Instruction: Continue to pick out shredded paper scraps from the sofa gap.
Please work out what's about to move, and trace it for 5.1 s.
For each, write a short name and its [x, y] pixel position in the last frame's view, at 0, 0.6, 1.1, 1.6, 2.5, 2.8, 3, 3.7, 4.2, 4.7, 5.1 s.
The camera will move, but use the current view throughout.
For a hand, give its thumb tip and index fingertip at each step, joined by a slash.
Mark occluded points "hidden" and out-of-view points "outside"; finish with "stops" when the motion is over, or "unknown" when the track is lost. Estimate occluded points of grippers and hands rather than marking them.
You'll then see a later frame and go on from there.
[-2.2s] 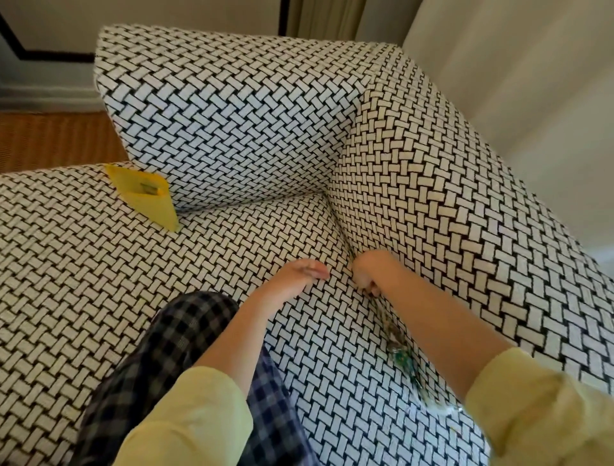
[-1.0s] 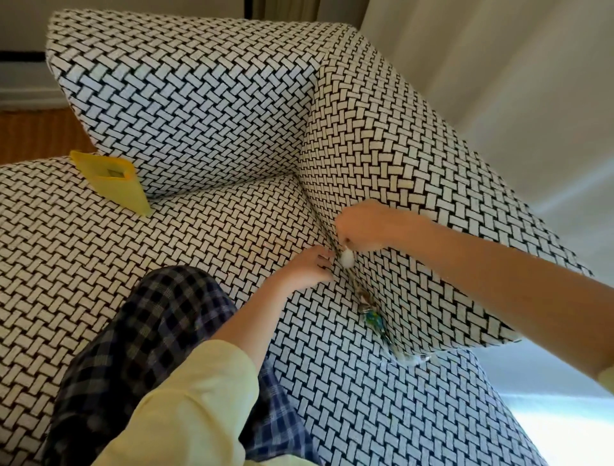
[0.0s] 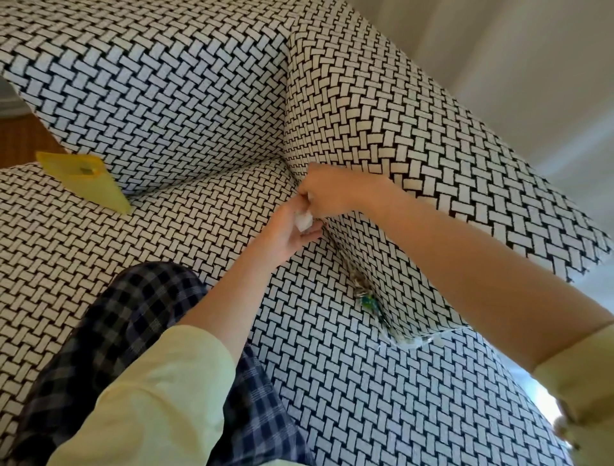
crumpled bunch of white paper scraps: [304, 221] [330, 213] [325, 237] [320, 260] [323, 288] [328, 292] [330, 295] [333, 300] [330, 289] hidden hidden
left hand: [311, 205]/[319, 199] [349, 260]/[341, 246] [342, 247]/[338, 247] [313, 251]/[321, 248] [326, 272]/[332, 271] [330, 278]/[334, 273] [335, 279]/[337, 274] [331, 286]/[338, 279] [328, 265]/[348, 275] [329, 245]/[360, 262] [331, 249]/[325, 256]
right hand: [310, 211]/[306, 208] [341, 198]/[320, 199] [321, 217]/[317, 222] [326, 257]/[328, 247] [361, 293]/[357, 283] [368, 299]/[351, 284] [369, 301]/[347, 289] [353, 289]/[347, 279] [347, 265]/[344, 266] [333, 255]/[327, 253] [364, 291]/[364, 283]

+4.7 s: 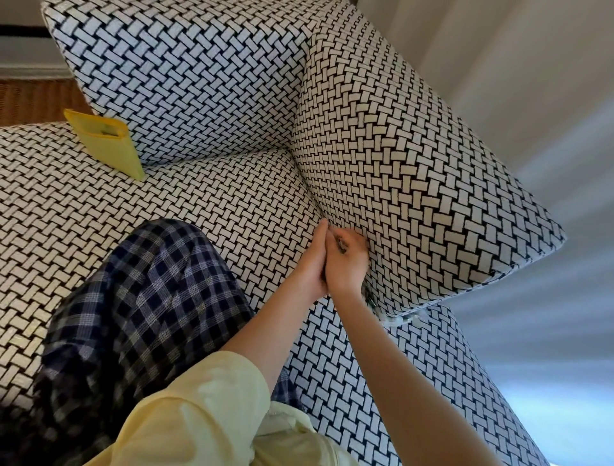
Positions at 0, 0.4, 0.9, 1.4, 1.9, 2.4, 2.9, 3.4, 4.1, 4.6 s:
crumpled bunch of white paper scraps: hidden hidden hidden [323, 260] [320, 263] [306, 263] [310, 271] [319, 272] [320, 265] [323, 253]
left hand: [328, 222]/[355, 241] [329, 229]/[322, 237] [345, 282]/[336, 263] [331, 267]/[331, 259] [337, 272]/[331, 265] [320, 263]/[317, 257] [322, 264]/[314, 255] [339, 236]/[339, 256] [337, 231]/[336, 257] [333, 222]/[341, 251]
right hand: [331, 233]/[326, 232] [356, 268]/[357, 258] [361, 292]/[360, 273] [349, 272]/[348, 239] [348, 261]/[344, 253] [348, 267]/[344, 264] [344, 266]/[350, 278] [343, 265]/[345, 261] [336, 235]/[340, 243] [332, 226]/[328, 237]

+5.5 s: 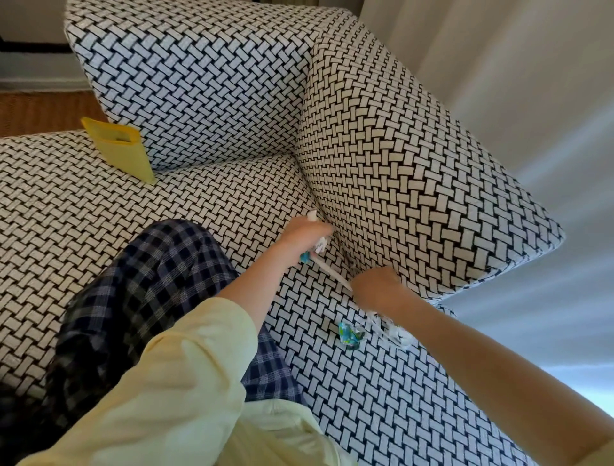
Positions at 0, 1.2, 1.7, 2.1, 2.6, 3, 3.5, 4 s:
crumpled bunch of white paper scraps: [315, 245] [312, 266] [309, 278] [323, 280] [311, 252] [305, 259] [292, 266] [294, 263]
green and blue wrapper: [349, 334] [363, 335] [354, 302] [344, 235] [333, 237] [317, 244] hidden hidden
left hand: [331, 231]/[325, 233] [326, 255]/[323, 260] [324, 266]/[321, 271] [345, 267]/[354, 276] [323, 218]/[330, 237] [318, 242]/[320, 247] [311, 250]/[308, 248] [315, 245]/[320, 248]
right hand: [361, 293]/[360, 289] [339, 335]/[362, 309] [343, 306]/[356, 301] [332, 238]/[335, 250] [330, 230]/[333, 247] [316, 253]/[324, 221] [328, 295]/[344, 293] [305, 251]/[311, 245]

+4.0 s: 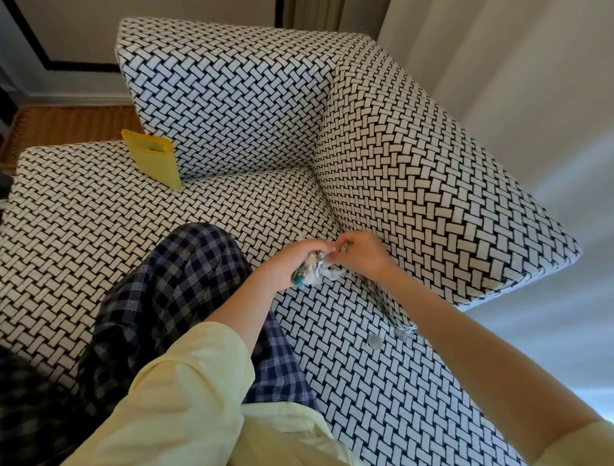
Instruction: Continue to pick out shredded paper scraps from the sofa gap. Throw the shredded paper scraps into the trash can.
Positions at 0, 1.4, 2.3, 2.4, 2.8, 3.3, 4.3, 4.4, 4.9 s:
crumpled bunch of white paper scraps: [311, 270] [141, 181] outside outside outside outside stops
left hand: [332, 252]/[336, 256] [134, 148]/[139, 155] outside outside outside outside [132, 126]/[141, 122] [135, 125]/[143, 121] [177, 137]/[180, 125]
right hand: [322, 258]/[328, 252] [131, 158]/[150, 171] outside outside outside outside [147, 123]/[145, 119] [152, 131]/[145, 128] [211, 134]/[204, 133]

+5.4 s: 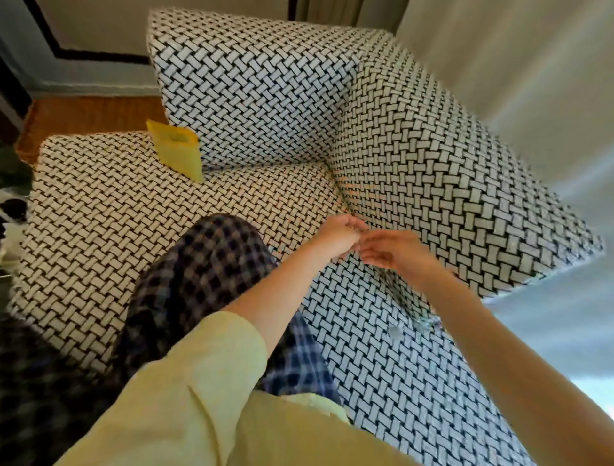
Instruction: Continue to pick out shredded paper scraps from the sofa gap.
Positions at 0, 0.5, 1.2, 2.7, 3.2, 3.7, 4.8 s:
left hand: [356, 239]/[366, 231] [382, 303]/[390, 294] [420, 336]/[415, 327] [476, 336]/[471, 328] [429, 333]/[434, 328] [439, 319]/[436, 315] [500, 335]/[490, 320]
right hand: [368, 248]/[357, 242] [387, 334]/[385, 309] [441, 332]/[432, 328] [460, 316]/[456, 335] [477, 330]/[469, 319] [459, 327]/[446, 317] [472, 313]/[471, 322]

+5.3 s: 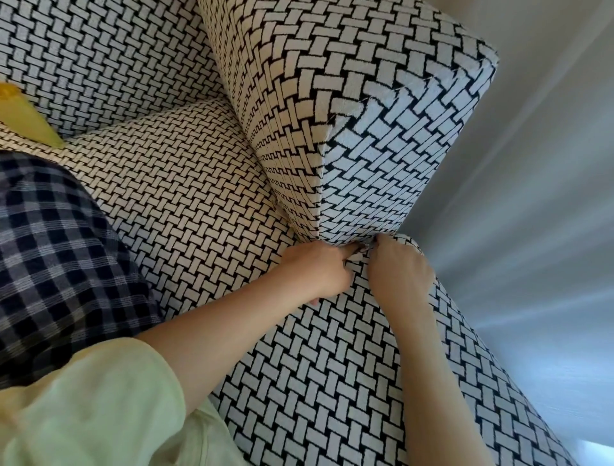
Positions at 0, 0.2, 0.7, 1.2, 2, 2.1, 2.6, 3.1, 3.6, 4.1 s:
small shredded paper scraps: [363, 247] [362, 250] [349, 256] [349, 252] [335, 262] [335, 262] [335, 262] [319, 260] [307, 265] [306, 274]
left hand: [348, 254]/[365, 234] [345, 258]/[362, 234] [345, 267]/[354, 252] [344, 265]/[339, 258] [274, 179]/[273, 167] [276, 189]/[273, 166] [285, 211]/[283, 179] [295, 236]/[301, 211] [307, 246]/[304, 259] [304, 254]/[317, 258]
right hand: [389, 244]/[383, 242] [378, 237]/[380, 249] [360, 247]/[350, 243] [397, 235]/[380, 224] [370, 244]/[372, 255] [368, 243]/[369, 254] [354, 250]/[364, 262] [337, 258]/[354, 265] [320, 257]/[338, 267] [312, 253]/[332, 271]

